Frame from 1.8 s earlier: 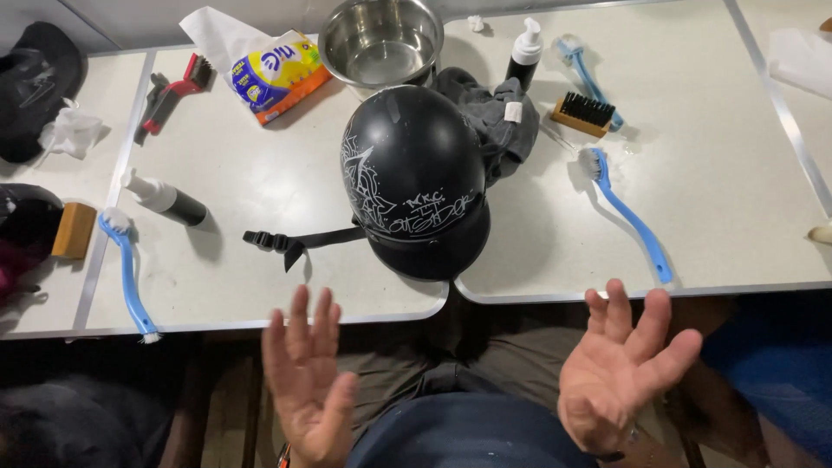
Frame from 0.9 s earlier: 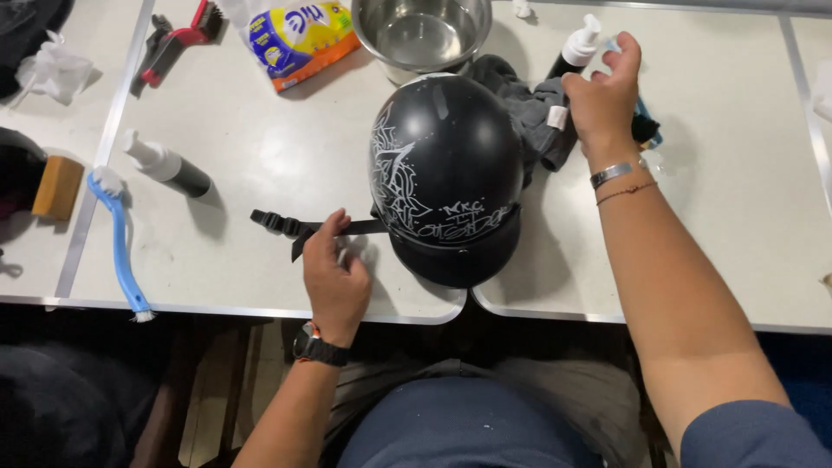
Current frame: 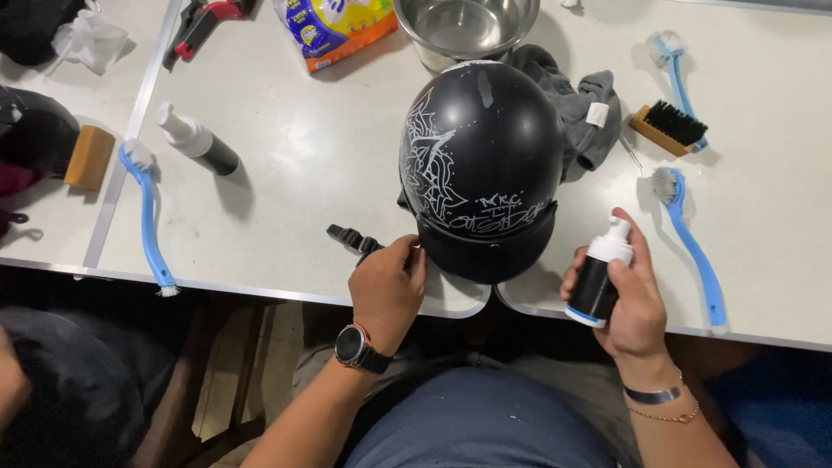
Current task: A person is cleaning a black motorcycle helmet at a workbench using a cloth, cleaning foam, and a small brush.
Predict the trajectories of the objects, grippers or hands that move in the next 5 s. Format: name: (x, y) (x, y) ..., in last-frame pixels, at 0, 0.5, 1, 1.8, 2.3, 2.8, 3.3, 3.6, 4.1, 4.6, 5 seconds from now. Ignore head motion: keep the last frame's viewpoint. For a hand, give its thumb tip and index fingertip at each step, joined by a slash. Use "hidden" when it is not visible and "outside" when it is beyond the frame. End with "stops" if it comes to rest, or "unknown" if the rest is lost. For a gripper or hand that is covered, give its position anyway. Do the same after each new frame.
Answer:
black foam bottle with white pump: (599, 274) (564, 277) (570, 272) (535, 230) (550, 237) (535, 242) (630, 218) (641, 174) stops
blue long-handled scrub brush: (690, 244) (690, 244) (690, 244) (690, 244) (690, 244) (690, 244) (690, 244) (690, 244) (697, 245) (560, 250) (540, 255)
left hand: (422, 251)/(421, 242) (439, 275)/(423, 227) (410, 292)/(412, 274) (400, 270)/(420, 262) (403, 278)/(427, 268) (420, 278)/(434, 272) (429, 263)/(430, 244) (456, 272)/(415, 218) (442, 221)/(442, 209) (439, 215)/(440, 201) (434, 213)/(436, 197)
right hand: (613, 262)/(619, 209) (545, 275)/(584, 219) (551, 270)/(599, 220) (543, 237)/(518, 186) (543, 244)/(556, 186) (545, 248)/(534, 200) (604, 228)/(676, 177) (616, 183)/(678, 139) (696, 255)/(700, 240) (547, 259)/(545, 235) (541, 258)/(531, 236)

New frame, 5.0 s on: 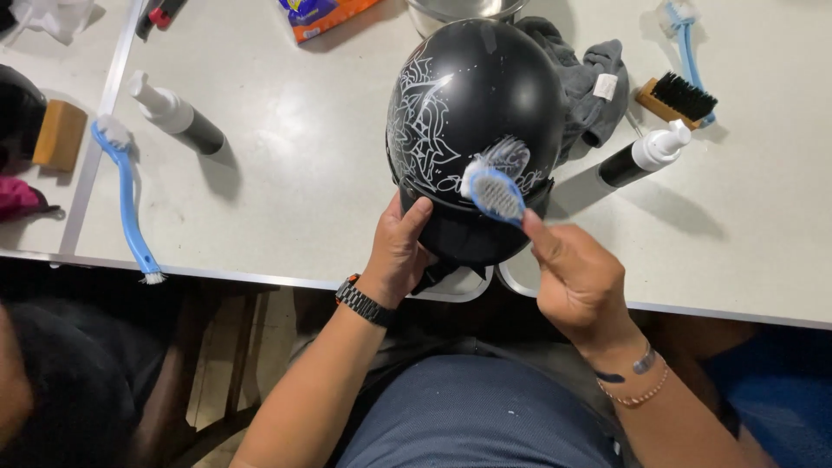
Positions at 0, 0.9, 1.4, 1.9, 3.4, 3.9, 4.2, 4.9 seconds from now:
blue long-handled scrub brush: (542, 238) (551, 260) (540, 240) (547, 210) (538, 247) (558, 238) (579, 221) (557, 196)
left hand: (430, 194)/(432, 178) (427, 187)/(435, 181) (433, 194)/(435, 180) (441, 207)/(435, 184) (435, 202)/(429, 182) (416, 188)/(430, 176) (413, 191)/(426, 174) (432, 199)/(429, 176)
right hand: (543, 240)/(534, 218) (555, 248)/(546, 234) (551, 238)/(533, 219) (555, 229)/(509, 194) (558, 238)/(536, 219) (555, 232)/(553, 212) (566, 230)/(567, 203) (580, 206)/(538, 166)

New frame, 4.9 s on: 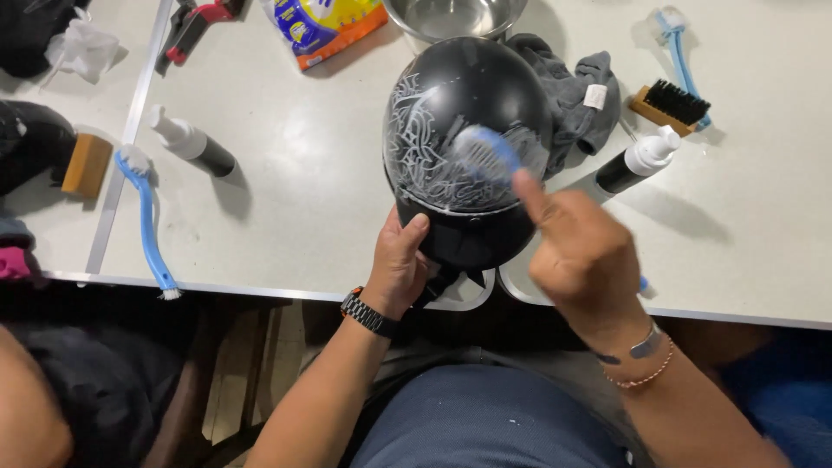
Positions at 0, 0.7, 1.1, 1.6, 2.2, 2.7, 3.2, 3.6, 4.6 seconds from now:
black motorcycle helmet with white graphics: (468, 152) (455, 150) (454, 150) (457, 150) (459, 150) (455, 148) (451, 141) stops
blue long-handled scrub brush: (543, 203) (484, 229) (485, 230) (484, 223) (555, 176) (560, 199) (567, 211) (565, 179) (461, 219)
left hand: (427, 210)/(425, 188) (421, 217)/(424, 191) (423, 217)/(428, 189) (422, 217)/(428, 188) (421, 211)/(422, 188) (409, 201)/(412, 184) (393, 193)/(412, 183) (403, 198)/(414, 182) (411, 214)/(416, 185)
right hand: (567, 211)/(523, 175) (502, 259)/(439, 200) (512, 259)/(446, 202) (524, 240)/(452, 183) (559, 201)/(516, 168) (545, 216)/(528, 201) (548, 222)/(541, 208) (562, 182)/(552, 154) (497, 241)/(426, 195)

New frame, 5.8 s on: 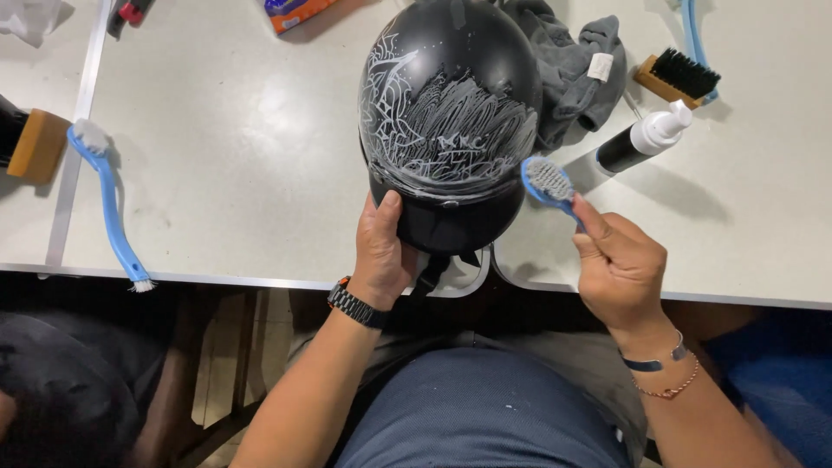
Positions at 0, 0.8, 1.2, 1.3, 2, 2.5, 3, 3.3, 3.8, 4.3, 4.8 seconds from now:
black motorcycle helmet with white graphics: (450, 125) (451, 123) (452, 127) (453, 123) (444, 125) (456, 124) (453, 128) (457, 124) (469, 117) (468, 128) (458, 125)
blue long-handled scrub brush: (588, 226) (498, 256) (584, 240) (547, 246) (577, 234) (470, 247) (585, 234) (492, 253) (451, 236) (508, 248) (511, 263)
left hand: (393, 181)/(400, 164) (357, 196)/(398, 164) (370, 189)/(409, 165) (371, 189)/(410, 168) (361, 185)/(399, 165) (372, 195)/(401, 186) (374, 186)/(410, 167) (375, 185)/(414, 170) (350, 208)/(416, 178) (324, 204)/(412, 156) (319, 201)/(407, 152)
right hand: (578, 229)/(571, 203) (520, 264)/(460, 239) (585, 236)/(570, 222) (561, 255)/(530, 233) (574, 240)/(562, 215) (495, 249)/(439, 225) (583, 236)/(566, 218) (512, 251)/(466, 235) (476, 257)/(411, 219) (523, 260)/(460, 228) (532, 263)/(478, 240)

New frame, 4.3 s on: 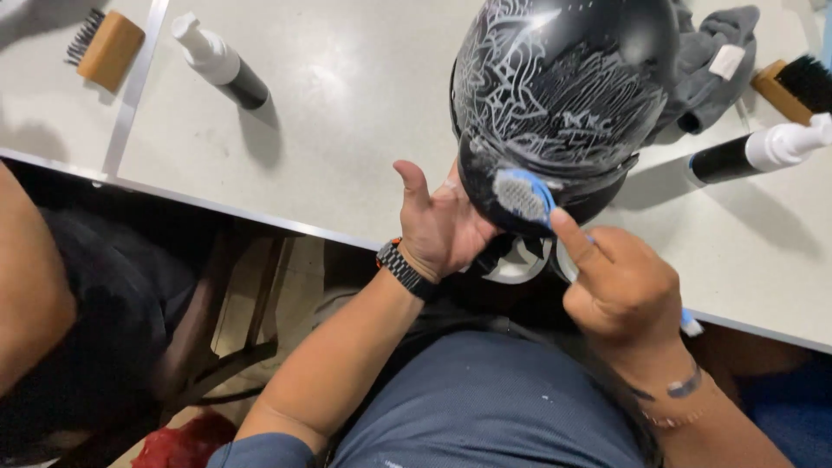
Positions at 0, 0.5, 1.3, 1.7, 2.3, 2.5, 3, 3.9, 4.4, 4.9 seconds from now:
black motorcycle helmet with white graphics: (562, 104) (553, 99) (553, 101) (550, 102) (547, 96) (546, 92) (544, 96) (539, 103) (543, 105) (537, 96)
blue long-handled scrub brush: (585, 242) (581, 257) (616, 256) (580, 276) (635, 259) (598, 274) (585, 277) (650, 248) (630, 232) (619, 259)
left hand: (389, 162)/(489, 126) (386, 158)/(486, 120) (397, 153)/(488, 120) (409, 148)/(487, 123) (448, 150)/(494, 133) (447, 151)/(491, 131) (447, 153)/(489, 136) stops
right hand: (595, 256)/(538, 212) (602, 261)/(552, 227) (616, 262)/(582, 237) (606, 276)/(575, 254) (642, 256)/(625, 229) (612, 267)/(599, 241) (596, 267)/(590, 244) (614, 250)/(605, 239) (608, 238)/(605, 217) (611, 257)/(628, 230)

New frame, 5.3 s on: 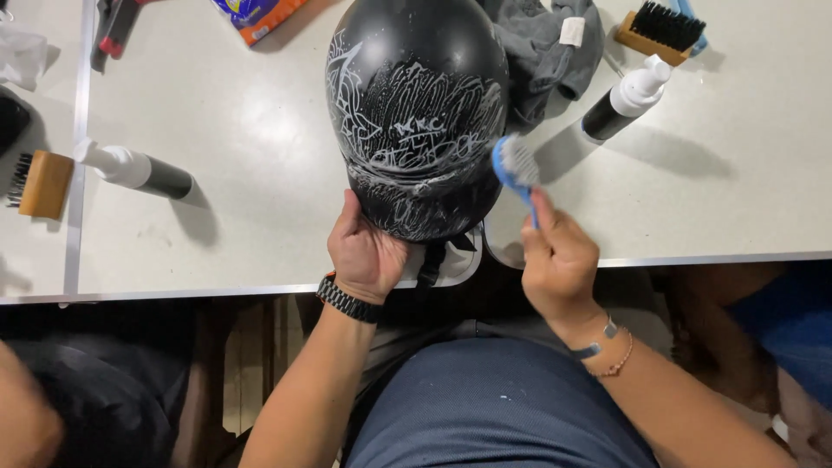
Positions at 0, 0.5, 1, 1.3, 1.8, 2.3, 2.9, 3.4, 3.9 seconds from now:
black motorcycle helmet with white graphics: (417, 113) (414, 117) (417, 107) (416, 110) (433, 116) (426, 107) (435, 119) (441, 111) (401, 101)
blue long-handled scrub brush: (541, 214) (522, 271) (516, 262) (528, 233) (487, 259) (458, 238) (472, 209) (508, 177) (679, 217)
left hand: (345, 187)/(378, 162) (341, 187)/(372, 162) (338, 183)/(370, 156) (340, 183)/(374, 153) (307, 212)/(392, 159) (348, 202)/(379, 209) (385, 203)/(428, 178) (439, 215)/(435, 157) (313, 190)/(362, 152)
right hand: (526, 230)/(529, 200) (514, 272)/(512, 247) (518, 249)/(513, 229) (526, 227)/(518, 214) (504, 272)/(431, 239) (486, 266)/(408, 224) (512, 222)/(425, 170) (544, 176)/(460, 134) (664, 213)/(679, 189)

